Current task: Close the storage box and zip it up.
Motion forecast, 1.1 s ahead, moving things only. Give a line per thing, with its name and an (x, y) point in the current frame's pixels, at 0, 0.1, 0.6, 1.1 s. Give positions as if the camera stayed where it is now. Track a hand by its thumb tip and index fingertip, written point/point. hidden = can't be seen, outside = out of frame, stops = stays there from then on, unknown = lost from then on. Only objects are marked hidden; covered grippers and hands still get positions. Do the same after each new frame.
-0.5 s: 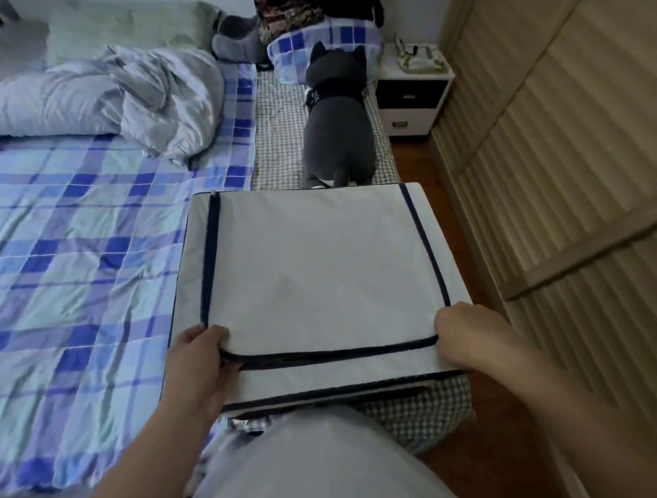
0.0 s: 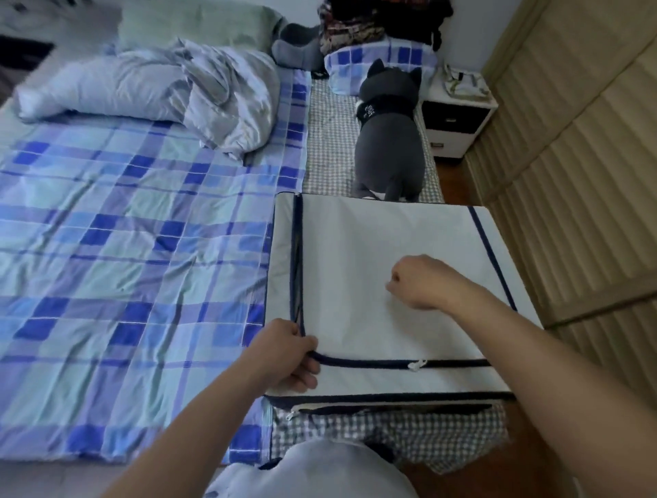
beige fabric storage box with navy zipper: (395, 298) (386, 298) (378, 296) (383, 297)
right hand: (392, 285)/(403, 293) (348, 231)/(346, 242) (280, 194)/(288, 197) (289, 201)/(292, 210)

